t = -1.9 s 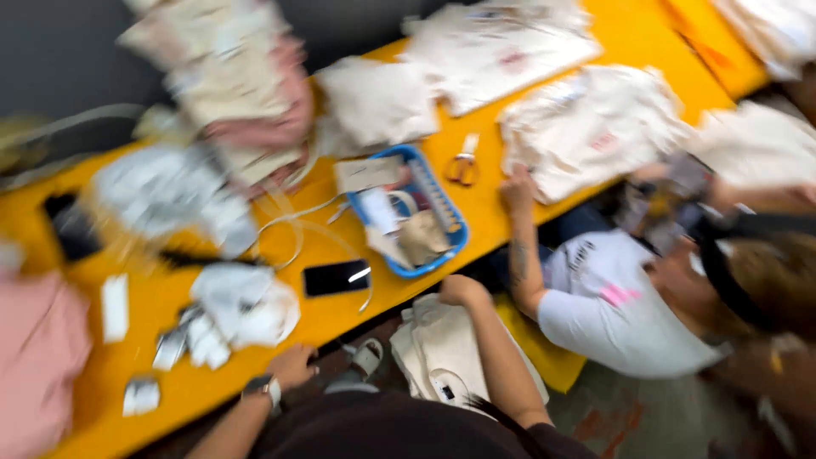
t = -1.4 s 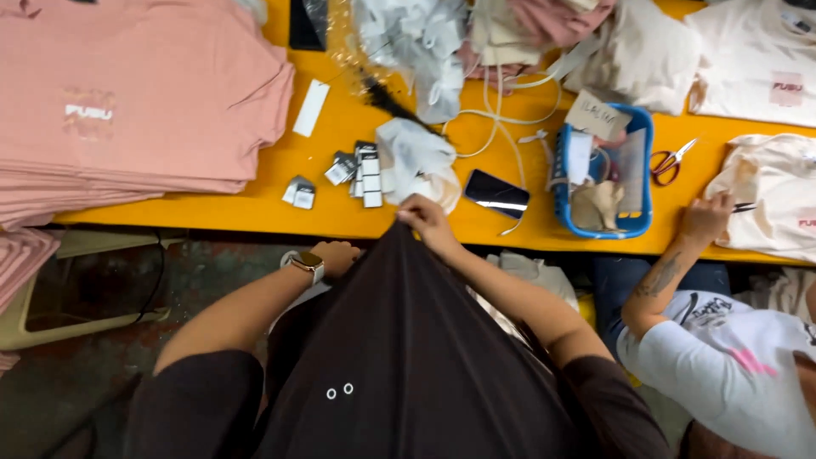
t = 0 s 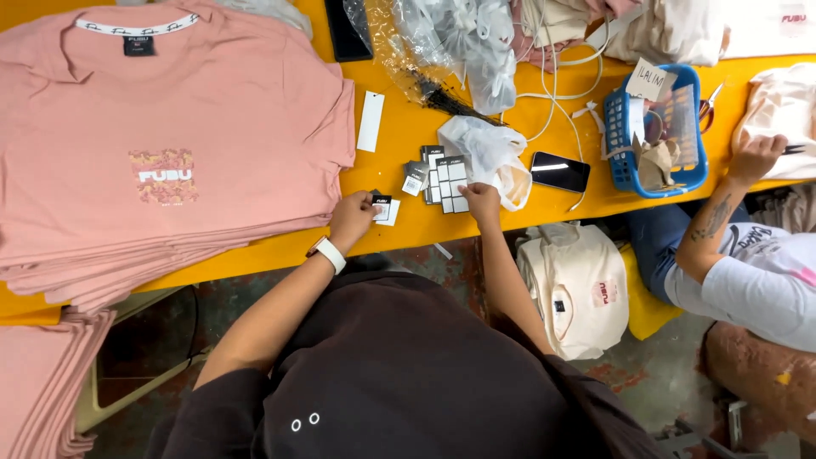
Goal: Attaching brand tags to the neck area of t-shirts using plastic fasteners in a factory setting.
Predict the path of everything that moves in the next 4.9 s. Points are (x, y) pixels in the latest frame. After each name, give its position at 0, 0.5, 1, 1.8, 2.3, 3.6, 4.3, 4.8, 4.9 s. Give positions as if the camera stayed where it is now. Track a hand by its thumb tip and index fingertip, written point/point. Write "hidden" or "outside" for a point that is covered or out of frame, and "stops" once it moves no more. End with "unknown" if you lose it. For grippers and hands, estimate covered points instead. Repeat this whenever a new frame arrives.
long black and white brand tag: (456, 182) (426, 148) (363, 132) (385, 143) hidden outside outside outside (1, 130)
small barcode tag: (381, 208) (399, 165) (360, 108) hidden hidden (55, 168) (26, 153) (119, 140) (134, 137)
black string fastener: hidden hidden (452, 100) (500, 97) (413, 154) (93, 155) (85, 146) (159, 186) (179, 97)
left hand: (380, 208)/(375, 205) (392, 173)/(389, 174) (359, 126)/(351, 122) (381, 161)/(380, 155) (364, 172)/(370, 177) (92, 170)/(80, 172) (52, 167)/(57, 170) (121, 150)/(126, 151) (141, 140)/(138, 119)
right hand: (460, 186)/(463, 189) (433, 152)/(437, 142) (453, 103)/(458, 95) (507, 81)/(503, 74) (419, 152)/(415, 150) (95, 161)/(101, 150) (93, 157)/(78, 138) (159, 107)/(156, 105) (173, 56)/(177, 57)

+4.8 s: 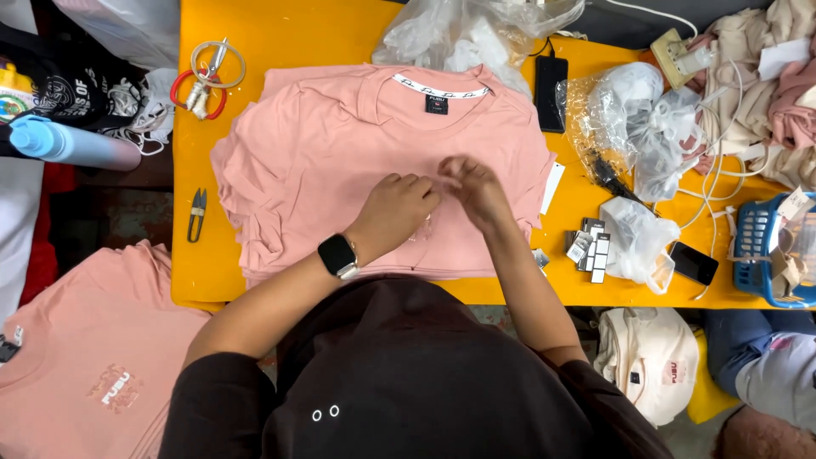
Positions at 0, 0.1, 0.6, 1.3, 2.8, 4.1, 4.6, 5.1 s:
long black and white brand tag: (433, 202) (437, 200) (430, 167) stops
small barcode tag: (437, 195) (442, 194) (435, 147) stops
black string fastener: (425, 229) (459, 157) (462, 160) (461, 151) (416, 105) (409, 116) (412, 118) (421, 113)
left hand: (427, 201)/(431, 203) (435, 192)/(440, 175) (432, 109)/(431, 110) (433, 100)/(429, 108) (416, 116)/(414, 114) (408, 118)/(413, 119) (411, 124)/(415, 125) (412, 118)/(417, 126)
right hand: (450, 165)/(446, 163) (473, 125)/(472, 125) (462, 115)/(462, 99) (462, 112)/(449, 87) (429, 101)/(424, 99) (420, 107)/(414, 110) (417, 115)/(427, 105) (554, 81)/(566, 74)

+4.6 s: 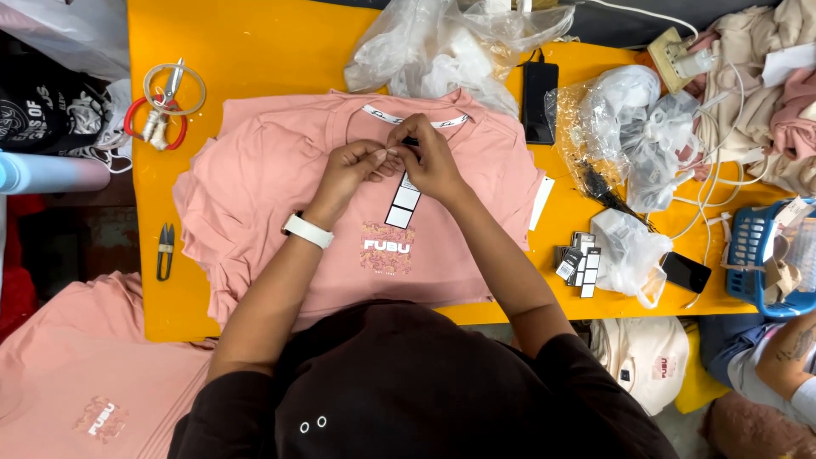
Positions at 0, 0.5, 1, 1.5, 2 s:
clear plastic wrapper: (574, 128) (574, 117) (576, 118) (592, 116) (588, 135)
right hand: (390, 146)/(400, 137) (542, 96)/(555, 87) (523, 122)/(548, 108) (568, 107)/(584, 100) (595, 183)/(599, 176)

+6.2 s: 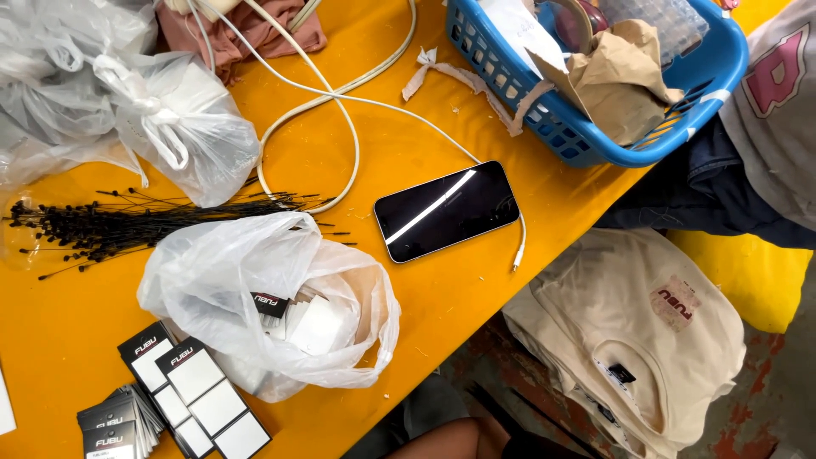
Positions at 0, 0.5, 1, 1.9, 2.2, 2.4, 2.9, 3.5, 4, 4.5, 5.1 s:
long black and white brand tag: (213, 400) (213, 400) (213, 400) (215, 400) (254, 398) (249, 400) outside outside hidden hidden hidden

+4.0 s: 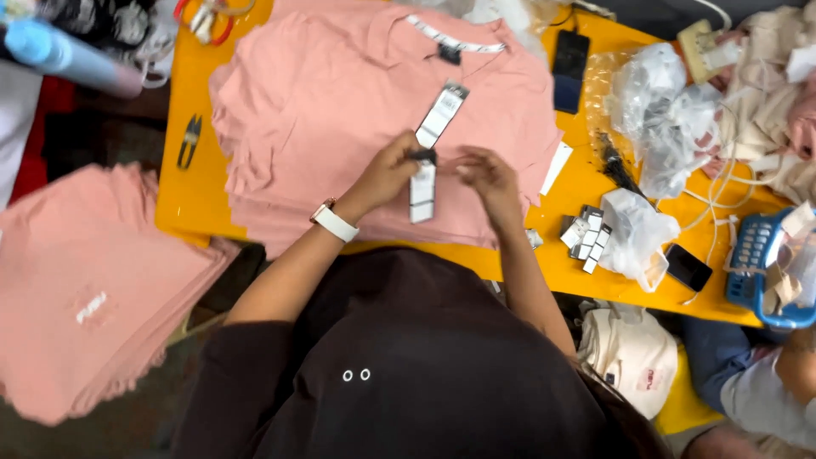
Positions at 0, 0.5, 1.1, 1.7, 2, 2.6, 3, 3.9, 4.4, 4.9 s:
pink FUBU t-shirt: (395, 121) (409, 134) (403, 111) (344, 208) (114, 342) (11, 279) (91, 260) stops
long black and white brand tag: (440, 116) (440, 116) (459, 135) hidden hidden hidden hidden hidden hidden hidden
long black and white brand tag: (422, 189) hidden hidden (169, 453) outside (60, 429) (166, 332) (505, 254) (560, 225) hidden
small barcode tag: (422, 170) hidden hidden hidden hidden hidden (184, 296) (499, 238) (544, 212) hidden
black string fastener: hidden hidden hidden hidden hidden hidden hidden hidden (621, 179) (646, 189)
left hand: (424, 164)/(423, 156) (248, 168)/(248, 163) (208, 339)/(203, 338) (139, 411)/(134, 399) outside outside (103, 306)/(140, 275) (515, 243)/(509, 243) (578, 216)/(574, 218) (634, 202)/(641, 203)
right hand: (467, 172)/(472, 148) (434, 241)/(438, 220) (481, 171)/(458, 159) (454, 215)/(430, 208) (143, 209)/(140, 205) (127, 264)/(126, 269) (207, 319)/(202, 308) (627, 176)/(624, 177) (625, 176)/(626, 174) (641, 185)/(643, 184)

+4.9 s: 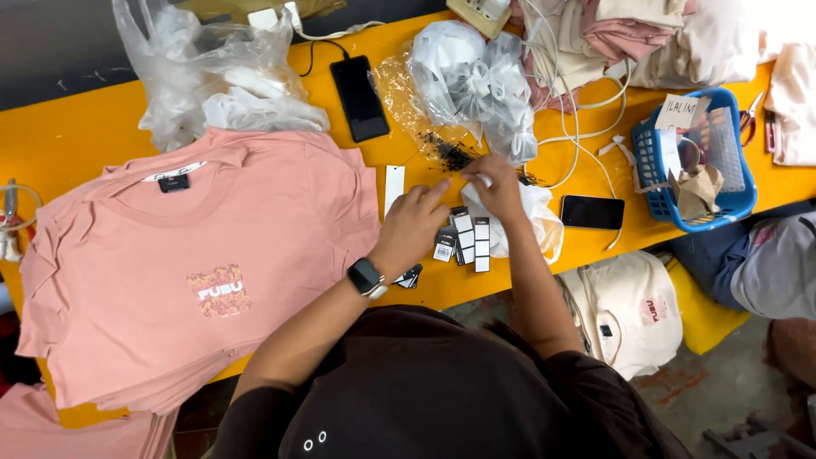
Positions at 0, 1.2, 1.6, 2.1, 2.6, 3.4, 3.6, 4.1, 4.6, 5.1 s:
long black and white brand tag: hidden (360, 248) (317, 277) (243, 280) (200, 273) (329, 184) (316, 197) (194, 264) stops
small barcode tag: hidden (359, 231) (318, 266) (240, 277) (272, 241) (313, 195) (321, 185) (194, 247) stops
black string fastener: (468, 176) (399, 218) (327, 270) (240, 282) (268, 258) (328, 165) (341, 145) (191, 198) (183, 191) (185, 189)
left hand: (433, 213)/(438, 213) (350, 240)/(345, 246) (306, 284)/(305, 294) (220, 309)/(231, 309) (232, 288)/(236, 292) (315, 187)/(311, 187) (306, 188)/(302, 186) (164, 239)/(151, 229) (175, 195)/(167, 181) (170, 193)/(163, 183)
right hand: (462, 174)/(462, 174) (399, 217)/(404, 216) (327, 269)/(320, 271) (240, 281)/(237, 279) (268, 258)/(260, 249) (348, 122)/(354, 125) (334, 112)/(338, 113) (197, 190)/(187, 180) (189, 188)/(177, 174) (190, 184)/(178, 175)

